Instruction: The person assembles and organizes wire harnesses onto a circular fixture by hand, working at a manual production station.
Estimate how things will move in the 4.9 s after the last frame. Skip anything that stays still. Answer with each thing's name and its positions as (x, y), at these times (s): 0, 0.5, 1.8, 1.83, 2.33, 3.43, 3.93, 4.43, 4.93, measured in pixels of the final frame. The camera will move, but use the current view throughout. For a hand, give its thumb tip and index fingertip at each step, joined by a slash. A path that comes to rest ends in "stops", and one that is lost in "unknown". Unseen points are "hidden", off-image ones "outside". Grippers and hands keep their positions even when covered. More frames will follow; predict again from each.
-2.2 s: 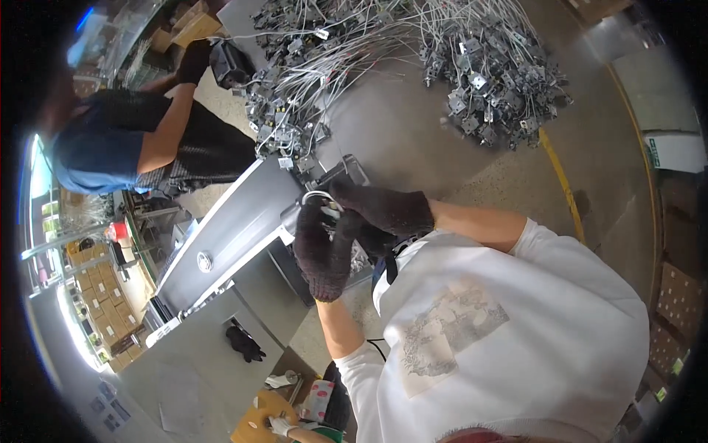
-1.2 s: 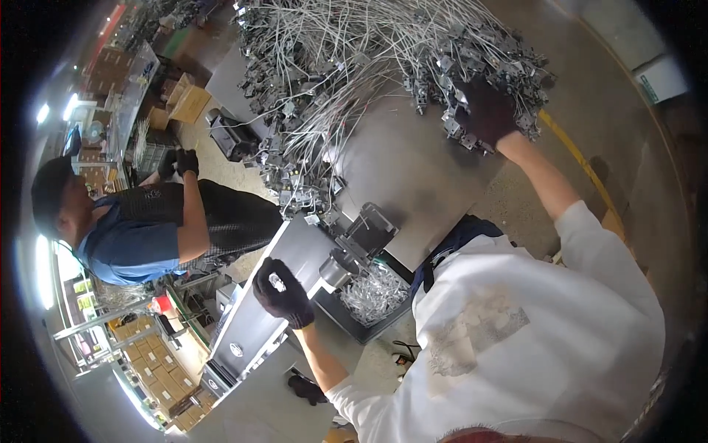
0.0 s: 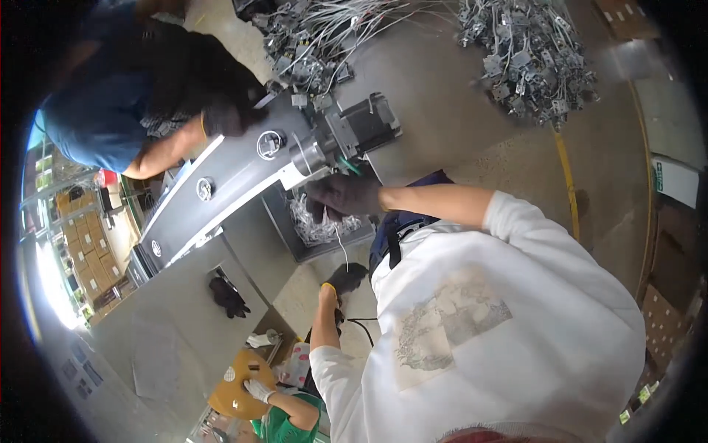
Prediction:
metal thermostat with capillary wire: (348, 277) (344, 224) (327, 206) (331, 201) (254, 145) (235, 159) stops
metal thermostat with capillary wire: hidden hidden hidden hidden hidden (472, 128) (422, 160) (339, 268) (350, 308)
left hand: (364, 274)/(366, 275) (362, 207)/(363, 206) (355, 204)/(329, 177) (360, 200)/(336, 173) (279, 148)/(266, 138) (459, 142)/(445, 123) (433, 150)/(433, 143) (344, 266)/(347, 263) (367, 307)/(371, 308)
right hand: (310, 188)/(322, 214) (324, 195)/(335, 191) (332, 167)/(328, 179) (334, 162)/(331, 178) (437, 93)/(418, 118) (452, 151)/(461, 120) (467, 140)/(447, 142) (419, 133)/(412, 163) (317, 188)/(326, 215)

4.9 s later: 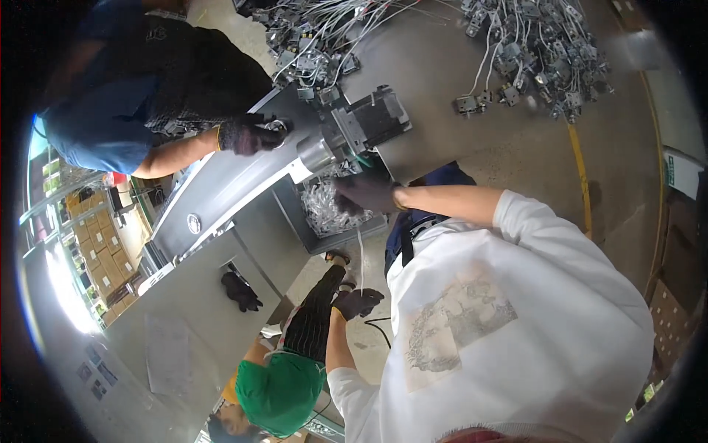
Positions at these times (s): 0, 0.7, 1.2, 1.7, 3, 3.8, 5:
metal thermostat with capillary wire: (361, 299) (347, 166) (325, 202) (362, 183) (271, 147) stops
metal thermostat with capillary wire: (466, 105) (466, 105) (466, 105) (466, 105) (468, 106) (367, 218) (356, 150)
left hand: (377, 298)/(381, 298) (350, 140)/(337, 123) (342, 199)/(318, 181) (363, 210)/(329, 180) (298, 164)/(293, 154) (386, 215)/(393, 208) (366, 142)/(357, 136)
right hand: (329, 180)/(338, 207) (367, 157)/(371, 161) (324, 226)/(278, 193) (333, 173)/(328, 190) (464, 117)/(465, 101) (412, 132)/(402, 160) (369, 164)/(369, 162)

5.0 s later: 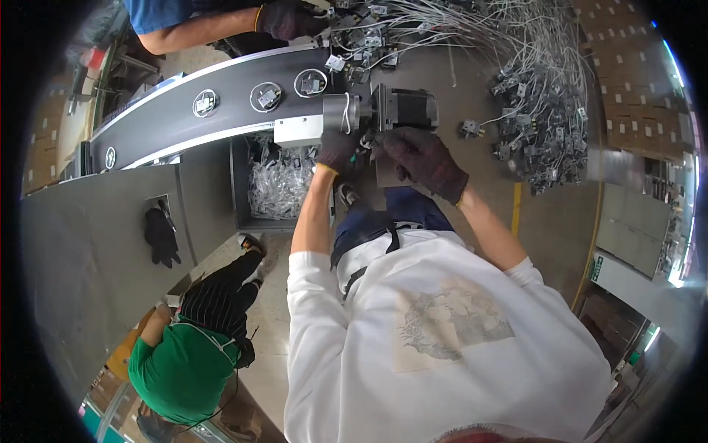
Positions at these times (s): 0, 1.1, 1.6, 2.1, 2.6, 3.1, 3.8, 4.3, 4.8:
metal thermostat with capillary wire: (345, 138) (355, 158) (389, 133) (421, 110) (249, 85) (229, 104) stops
metal thermostat with capillary wire: (470, 128) (470, 128) (470, 128) (470, 128) (470, 128) (470, 128) (469, 128) (458, 119) (424, 210)
left hand: (356, 135)/(350, 127) (369, 192)/(352, 151) (365, 148)/(364, 123) (405, 124)/(400, 106) (245, 93)/(258, 94) (223, 104)/(209, 109) (301, 134)/(300, 129) (407, 147)/(405, 142) (464, 182)/(466, 172)
right hand: (381, 147)/(374, 148) (377, 123)/(346, 134) (396, 126)/(387, 125) (435, 107)/(415, 102) (368, 94)/(359, 73) (363, 97)/(355, 77) (470, 127)/(463, 131) (466, 115)/(460, 115) (436, 196)/(433, 185)

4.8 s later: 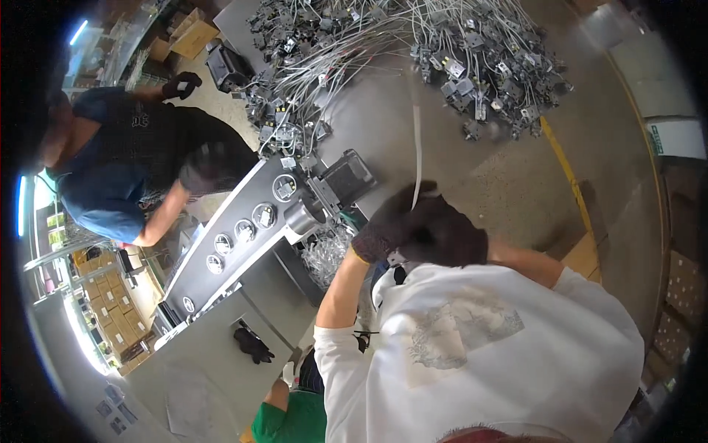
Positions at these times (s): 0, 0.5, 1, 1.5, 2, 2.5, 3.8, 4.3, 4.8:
metal thermostat with capillary wire: (398, 257) (356, 274) (370, 327) (337, 213) (302, 246) (332, 239) (438, 135) stops
metal thermostat with capillary wire: hidden hidden hidden hidden hidden hidden hidden (471, 119) (463, 140)
left hand: (425, 211)/(431, 193) (374, 270)/(376, 259) (382, 324)/(384, 316) (352, 207)/(343, 191) (314, 241)/(313, 236) (347, 285)/(316, 263) (398, 199)/(400, 184) (411, 215)/(414, 201) (407, 219)/(406, 204)
right hand: (407, 237)/(402, 228) (358, 218)/(360, 232) (334, 246)/(342, 262) (349, 232)/(354, 228) (325, 262)/(299, 226) (318, 275)/(298, 248) (466, 131)/(492, 102) (466, 136)/(473, 124) (476, 146)/(454, 136)

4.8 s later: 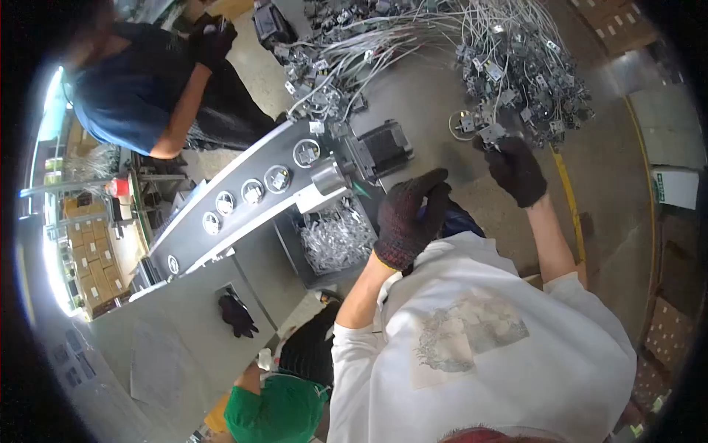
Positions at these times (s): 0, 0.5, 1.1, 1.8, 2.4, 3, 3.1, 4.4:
metal thermostat with capillary wire: (492, 134) (513, 123) (492, 122) (419, 164) (357, 277) (372, 295) (370, 283) (347, 251)
left hand: (439, 192)/(441, 177) (431, 210)/(436, 190) (452, 205)/(461, 184) (421, 155)/(409, 130) (368, 272)/(364, 255) (385, 289)/(382, 289) (384, 279)/(381, 279) (340, 235)/(337, 216)
right hand: (505, 141)/(484, 130) (507, 108)/(502, 110) (489, 105)/(486, 119) (425, 186)/(409, 178) (381, 194)/(384, 217) (342, 241)/(354, 258) (343, 237)/(355, 247) (323, 220)/(298, 173)

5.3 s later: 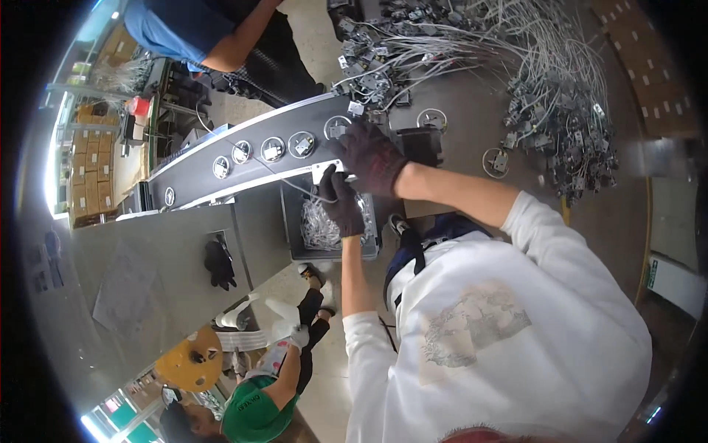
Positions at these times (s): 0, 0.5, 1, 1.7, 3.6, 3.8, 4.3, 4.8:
metal thermostat with capillary wire: (338, 183) (342, 170) (359, 154) (356, 163) (359, 288) (351, 313) (356, 343) (352, 328)
left hand: (335, 175)/(334, 167) (362, 155)/(362, 142) (371, 152)/(371, 146) (368, 159)/(365, 161) (365, 301)/(360, 303) (352, 307)/(349, 310) (347, 332)/(349, 331) (371, 332)/(375, 333)
right hand: (352, 172)/(332, 140) (351, 155)/(346, 142) (368, 168)/(364, 146) (367, 159)/(354, 137) (350, 119)/(351, 145) (353, 145)/(341, 163) (360, 173)/(360, 201) (360, 167)/(369, 196)

